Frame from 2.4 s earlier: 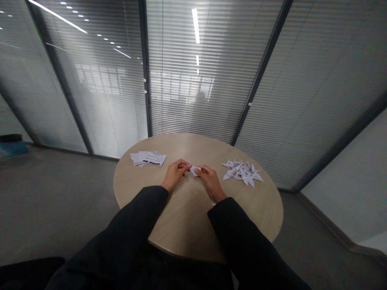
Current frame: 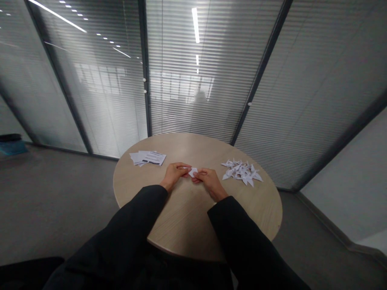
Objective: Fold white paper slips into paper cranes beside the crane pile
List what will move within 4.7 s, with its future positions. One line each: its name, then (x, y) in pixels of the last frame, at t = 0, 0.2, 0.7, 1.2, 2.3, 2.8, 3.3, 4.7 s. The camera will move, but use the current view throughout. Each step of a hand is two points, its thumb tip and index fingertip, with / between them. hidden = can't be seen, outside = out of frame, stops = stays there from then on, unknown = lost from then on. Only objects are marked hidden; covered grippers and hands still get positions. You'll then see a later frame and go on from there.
left hand: (193, 169)/(191, 167) (194, 171)/(191, 169) (193, 168)/(192, 165) (194, 169)/(194, 166) (190, 165)/(189, 169) (189, 163)/(188, 167) stops
right hand: (192, 173)/(193, 174) (191, 175)/(193, 175) (191, 171)/(192, 174) (196, 169)/(194, 172) (190, 172)/(189, 177) (188, 174)/(190, 182) (187, 175)/(187, 182) (189, 176)/(190, 180)

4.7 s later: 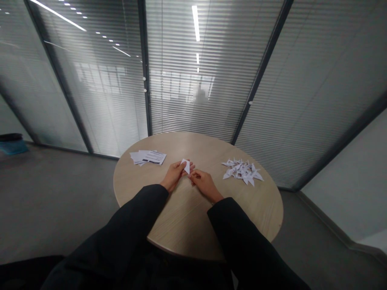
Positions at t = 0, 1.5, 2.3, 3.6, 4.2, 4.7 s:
folded white paper: (187, 167) (188, 168) (190, 171) (193, 171) stops
left hand: (187, 162)/(190, 161) (188, 164)/(191, 162) (194, 165)/(196, 167) (197, 174)/(196, 175) (199, 174)/(197, 177) (195, 168)/(197, 174)
right hand: (189, 175)/(190, 180) (190, 175)/(190, 181) (195, 168)/(194, 170) (202, 165)/(199, 166) stops

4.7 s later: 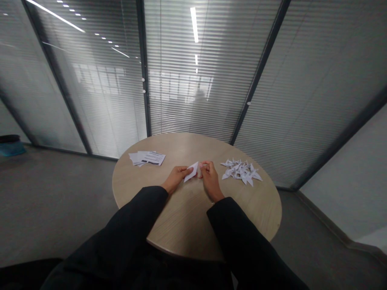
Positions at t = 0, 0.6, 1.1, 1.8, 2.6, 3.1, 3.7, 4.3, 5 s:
left hand: (195, 168)/(196, 175) (192, 166)/(194, 171) (194, 170)/(195, 173) (195, 173)/(194, 163) (190, 168)/(191, 164) (190, 167)/(191, 165) (191, 167)/(192, 165) (194, 169)/(193, 166) (194, 169)/(195, 168)
right hand: (201, 165)/(201, 165) (194, 169)/(194, 173) (198, 167)/(197, 172) (198, 166)/(197, 172) (188, 177)/(189, 168) (188, 176)/(188, 169) (188, 175)/(189, 168) (194, 169)/(191, 171) (196, 166)/(193, 170)

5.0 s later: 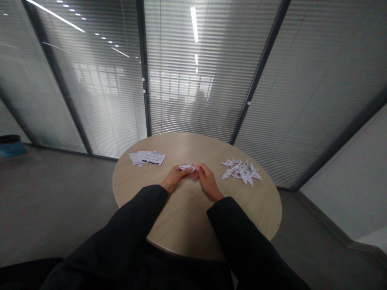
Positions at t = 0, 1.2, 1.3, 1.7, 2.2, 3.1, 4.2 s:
left hand: (194, 169)/(195, 168) (190, 165)/(189, 167) (190, 165)/(188, 167) (190, 164)/(185, 166) (190, 165)/(186, 165) (196, 175)/(191, 168) (191, 166)/(189, 169)
right hand: (196, 166)/(194, 170) (197, 169)/(196, 174) (197, 169)/(196, 174) (194, 170)/(193, 175) (194, 170)/(192, 175) (196, 168)/(194, 171) (191, 173)/(191, 177)

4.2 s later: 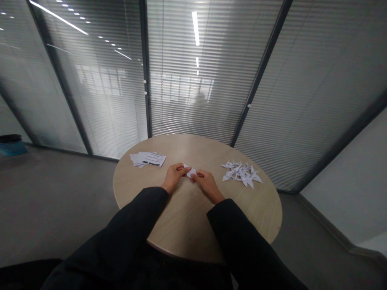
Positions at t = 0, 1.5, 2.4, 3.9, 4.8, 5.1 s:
left hand: (192, 168)/(189, 170) (185, 160)/(185, 168) (193, 171)/(192, 170) (193, 170)/(194, 172) stops
right hand: (191, 174)/(191, 178) (191, 174)/(191, 180) (196, 170)/(192, 165) (196, 170)/(194, 170) stops

